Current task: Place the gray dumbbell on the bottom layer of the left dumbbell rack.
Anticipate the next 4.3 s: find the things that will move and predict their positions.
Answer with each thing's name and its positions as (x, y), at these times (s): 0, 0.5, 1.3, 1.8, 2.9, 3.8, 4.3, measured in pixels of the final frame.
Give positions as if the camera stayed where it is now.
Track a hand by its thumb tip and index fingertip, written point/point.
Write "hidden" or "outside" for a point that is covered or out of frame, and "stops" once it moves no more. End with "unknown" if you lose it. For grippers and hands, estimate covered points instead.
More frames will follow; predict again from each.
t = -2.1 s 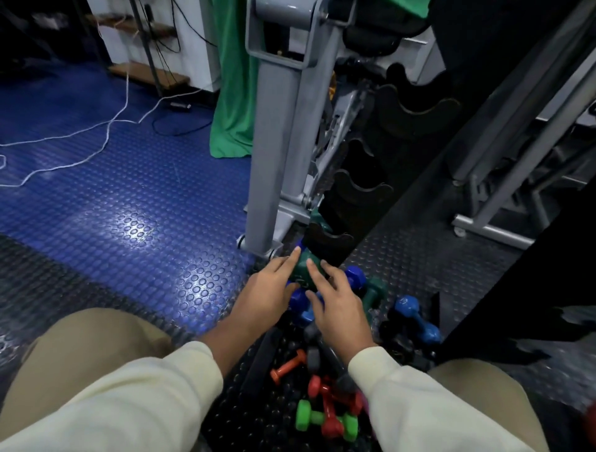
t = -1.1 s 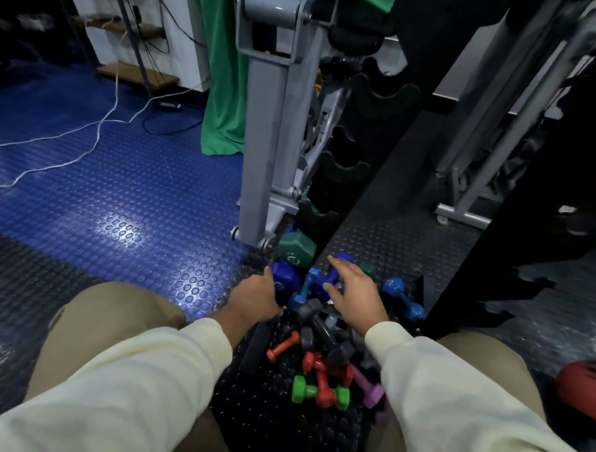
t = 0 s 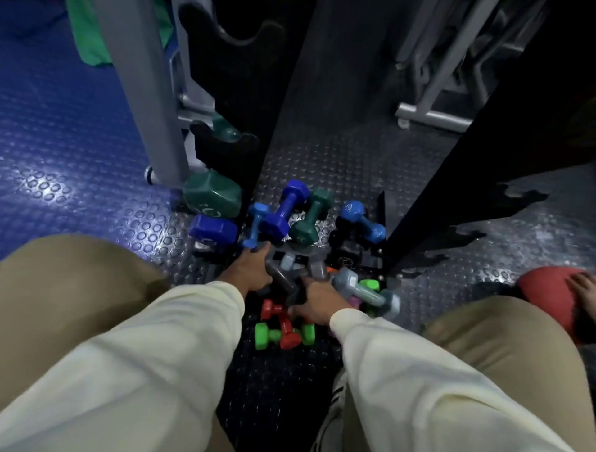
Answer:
gray dumbbell: (282, 278) (280, 275) (255, 276) (185, 252) (169, 92) (176, 63) (182, 75)
left hand: (269, 279)/(275, 250) (269, 260)/(255, 252) (227, 271)/(211, 283) (145, 241)/(140, 256) (155, 36)/(133, 23) (180, 23)/outside (176, 42)/(174, 25)
right hand: (291, 311)/(301, 283) (286, 309)/(305, 286) (281, 299)/(288, 256) (217, 291)/(234, 228) (155, 173)/(235, 130) (177, 127)/(202, 73) (187, 161)/(157, 96)

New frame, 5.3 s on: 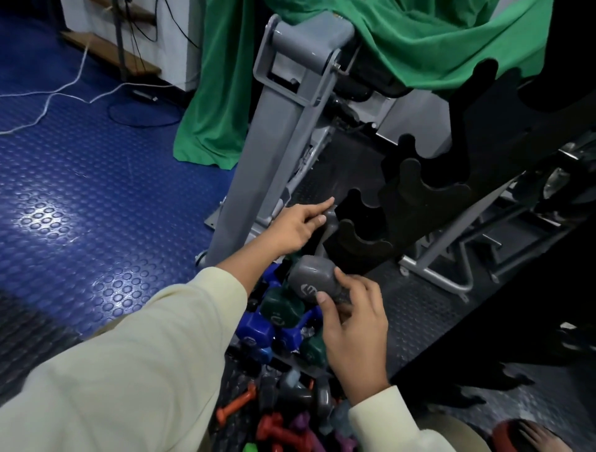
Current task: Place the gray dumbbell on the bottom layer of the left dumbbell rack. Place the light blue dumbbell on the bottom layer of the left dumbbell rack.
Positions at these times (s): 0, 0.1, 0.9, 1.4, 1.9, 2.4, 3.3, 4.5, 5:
gray dumbbell: (317, 259) (319, 260) (320, 265) (323, 276) (322, 276) (320, 278) (318, 280) (311, 274) (311, 274)
left hand: (324, 216)/(332, 197) (321, 218)/(332, 200) (308, 234)/(312, 226) (313, 294)/(313, 249) (316, 290)/(314, 253) (306, 297)/(309, 249) (308, 294)/(325, 257) (332, 380)/(327, 357) (322, 393)/(318, 372)
right hand: (322, 294)/(334, 269) (328, 295)/(340, 270) (354, 303)/(366, 282) (336, 263)/(351, 226) (336, 261)/(343, 233) (346, 301)/(355, 287) (329, 304)/(342, 269) (376, 348)/(371, 334) (361, 385)/(358, 371)

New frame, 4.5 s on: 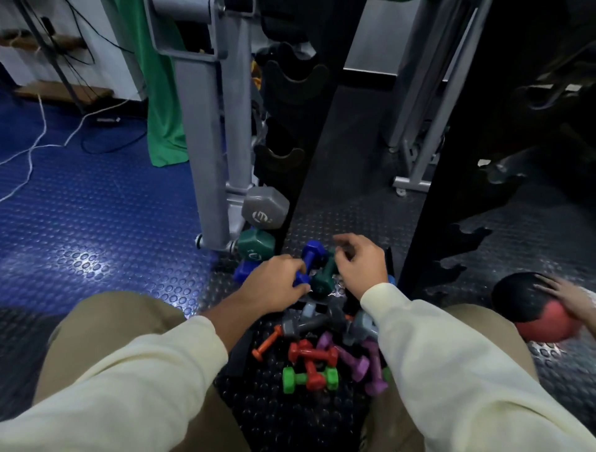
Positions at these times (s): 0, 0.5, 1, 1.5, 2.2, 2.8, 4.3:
pale gray-blue dumbbell: (359, 329) (359, 329) (359, 329) (376, 325) (383, 333) (368, 307) (196, 180)
left hand: (310, 285)/(304, 271) (316, 304)/(312, 291) (319, 317)/(314, 306) (363, 332)/(358, 309) (371, 336)/(369, 316) (359, 311)/(349, 280) (171, 196)/(168, 162)
right hand: (340, 249)/(334, 240) (350, 289)/(348, 280) (356, 306)/(354, 299) (385, 335)/(393, 339) (397, 343)/(408, 343) (396, 307)/(399, 318) (221, 198)/(253, 152)

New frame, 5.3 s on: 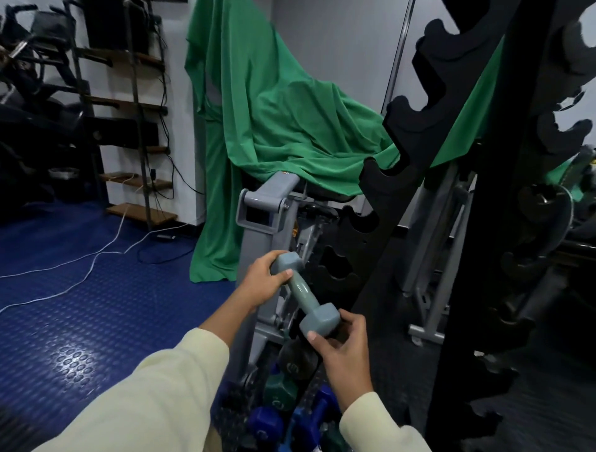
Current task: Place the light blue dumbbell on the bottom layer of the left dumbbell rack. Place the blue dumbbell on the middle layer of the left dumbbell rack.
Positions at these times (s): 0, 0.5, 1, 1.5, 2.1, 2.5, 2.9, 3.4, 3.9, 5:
pale gray-blue dumbbell: (304, 294) (311, 300) (305, 291) (312, 317) (311, 319) (313, 320) (313, 320) (313, 319) (317, 320) (310, 319)
left hand: (291, 274)/(291, 256) (303, 276)/(298, 261) (293, 275)/(298, 254) (310, 281)/(322, 269) (306, 282)/(310, 276) (308, 337)/(307, 301) (309, 336)/(310, 301) (307, 336)/(308, 301) (310, 347)/(307, 306) outside/(338, 450)
right hand: (305, 335)/(332, 313) (318, 336)/(333, 321) (313, 325)/(312, 294) (322, 333)/(322, 305) (324, 332)/(320, 304) (332, 333)/(327, 307) (332, 333)/(328, 311) (332, 333)/(327, 311) (338, 346)/(334, 316) outside

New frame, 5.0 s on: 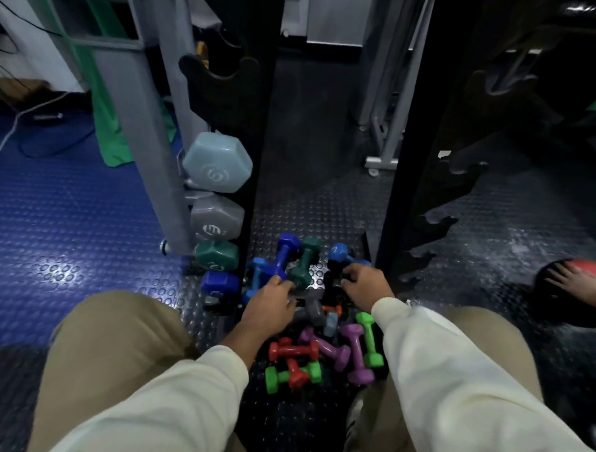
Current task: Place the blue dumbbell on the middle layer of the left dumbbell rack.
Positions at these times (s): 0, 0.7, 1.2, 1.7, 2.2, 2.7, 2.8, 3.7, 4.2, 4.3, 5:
blue dumbbell: (255, 279) (255, 279) (258, 273) (257, 278) (258, 274) (296, 272) (303, 281) (302, 286) (254, 301) (238, 301) (169, 249)
left hand: (295, 300)/(294, 286) (288, 314)/(284, 309) (261, 279)/(265, 293) (256, 285)/(256, 293) (259, 284)/(260, 290) (284, 279)/(277, 285) (290, 287)/(284, 287) (286, 292)/(271, 279) (237, 312)/(220, 297) (221, 312)/(207, 300) (143, 258)/(128, 223)
right hand: (344, 284)/(344, 277) (321, 303)/(324, 299) (312, 303)/(314, 296) (315, 305)/(316, 295) (317, 301)/(317, 296) (330, 294)/(335, 278) (327, 276)/(332, 269) (320, 288)/(327, 272) (269, 302)/(279, 284) (253, 304)/(261, 283) (193, 276)/(209, 230)

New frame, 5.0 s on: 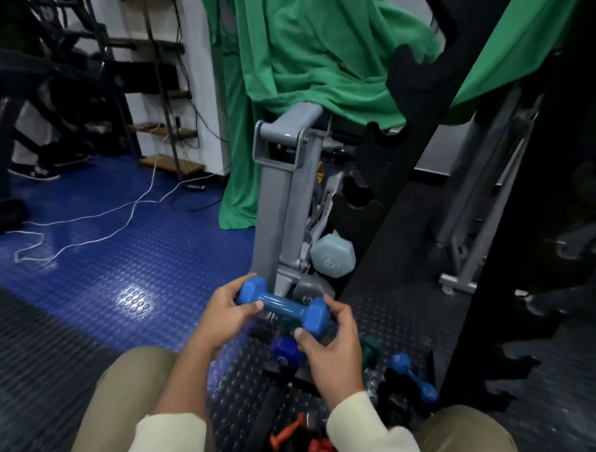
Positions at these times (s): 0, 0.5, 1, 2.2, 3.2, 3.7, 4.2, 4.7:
blue dumbbell: (283, 307) (295, 207) (338, 175) (342, 177) (353, 176) (357, 185) stops
left hand: (260, 308)/(258, 280) (272, 212)/(262, 180) (314, 171)/(313, 137) (328, 169)/(324, 155) (342, 166)/(352, 137) (348, 176)/(360, 157) (323, 161)/(331, 147) (343, 209)/(342, 170)
right hand: (296, 332)/(318, 301) (312, 233)/(341, 187) (345, 210)/(377, 173) (333, 216)/(354, 174) (356, 214)/(345, 177) (359, 209)/(357, 177) (381, 208)/(382, 179) (365, 204)/(364, 172)

